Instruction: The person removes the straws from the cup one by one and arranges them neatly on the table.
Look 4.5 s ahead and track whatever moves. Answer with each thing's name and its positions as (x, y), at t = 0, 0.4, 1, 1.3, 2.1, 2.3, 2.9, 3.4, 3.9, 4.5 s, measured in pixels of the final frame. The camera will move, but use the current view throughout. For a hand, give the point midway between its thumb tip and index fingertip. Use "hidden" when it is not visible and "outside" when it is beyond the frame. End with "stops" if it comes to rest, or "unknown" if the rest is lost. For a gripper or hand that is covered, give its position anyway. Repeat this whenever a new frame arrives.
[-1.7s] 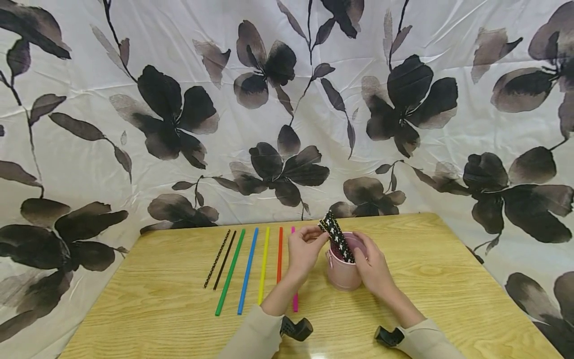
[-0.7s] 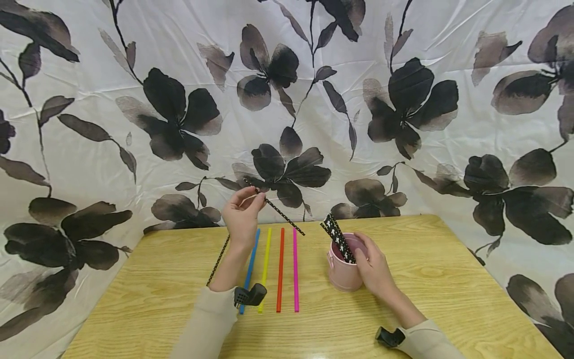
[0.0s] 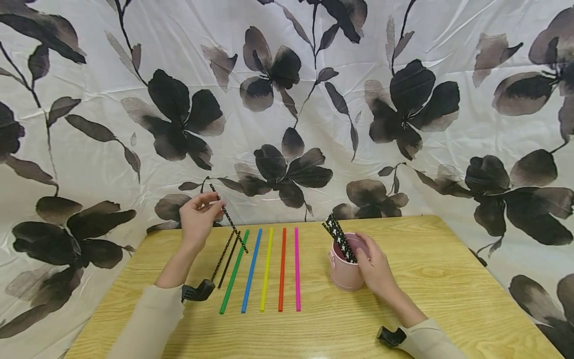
black straw with small white pattern: (230, 218) (216, 230) (204, 256) (208, 258) (213, 259) stops
left hand: (215, 198) (209, 205) (207, 223) (210, 229) (215, 238) stops

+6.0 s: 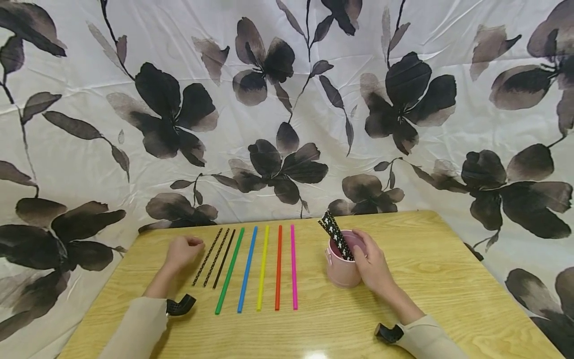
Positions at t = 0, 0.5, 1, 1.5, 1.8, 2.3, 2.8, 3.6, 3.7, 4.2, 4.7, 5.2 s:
black straw with small white pattern: hidden hidden hidden hidden hidden (330, 240) (330, 238) (330, 236) (328, 233) (289, 211) (245, 227) (216, 238)
left hand: (197, 241) (206, 245) (207, 246) (207, 246) (206, 242) (256, 235) (314, 228) (316, 223) (311, 219) (269, 192) (236, 198) (215, 210)

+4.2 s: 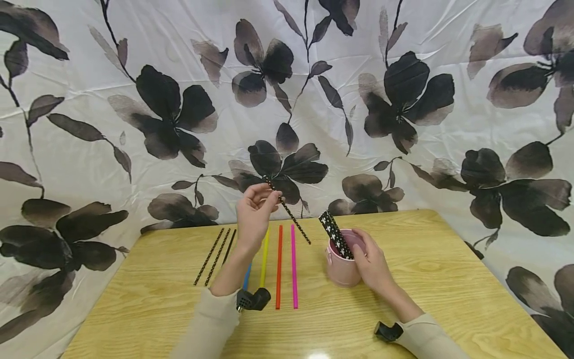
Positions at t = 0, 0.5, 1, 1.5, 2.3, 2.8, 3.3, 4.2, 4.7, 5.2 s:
black straw with small white pattern: (288, 210) (245, 226) (217, 238) (195, 253) (197, 255) stops
left hand: (268, 191) (235, 198) (215, 210) (198, 224) (200, 232) (202, 235) stops

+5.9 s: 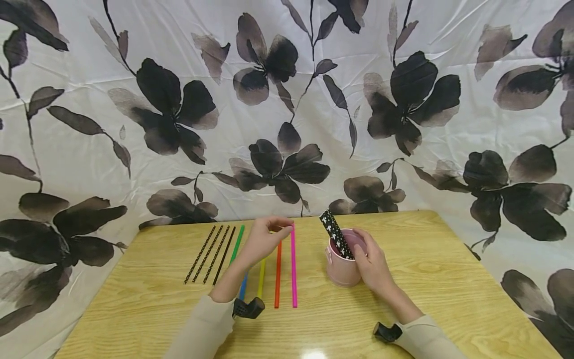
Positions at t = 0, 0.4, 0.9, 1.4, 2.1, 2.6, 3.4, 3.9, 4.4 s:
black straw with white stars: hidden hidden hidden (333, 239) (319, 228) (284, 217) (222, 227) (193, 241) (189, 248)
left hand: (284, 225) (311, 230) (317, 230) (321, 229) (303, 214) (268, 189) (220, 203) (199, 213) (193, 222)

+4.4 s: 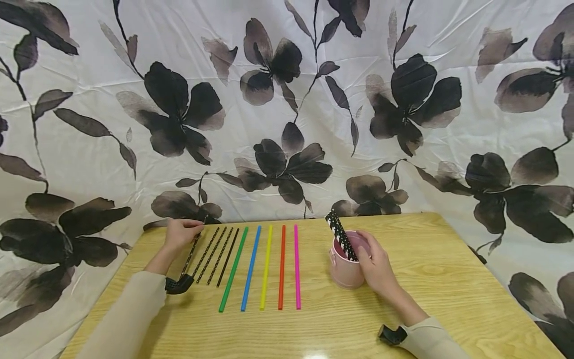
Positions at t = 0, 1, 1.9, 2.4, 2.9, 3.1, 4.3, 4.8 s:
left hand: (197, 224) (201, 232) (203, 234) (203, 234) (202, 228) (209, 221) (317, 232) (329, 229)

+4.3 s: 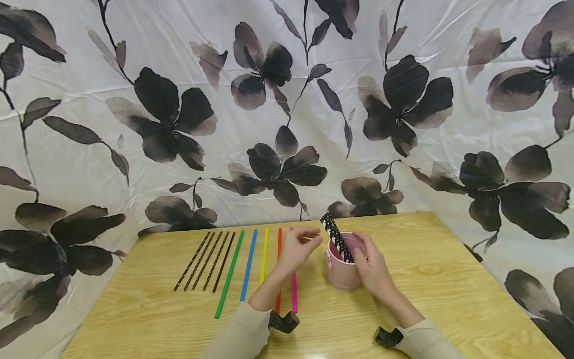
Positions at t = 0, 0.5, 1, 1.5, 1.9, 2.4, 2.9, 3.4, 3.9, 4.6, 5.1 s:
black and white striped straw: hidden (336, 241) (330, 235) (284, 196) (234, 214) (204, 253) (184, 296) (186, 324) (191, 334) (195, 336) (196, 337)
left hand: (312, 235) (324, 232) (316, 222) (269, 185) (227, 194) (198, 224) (188, 260) (193, 289) (199, 303) (202, 309) (203, 309)

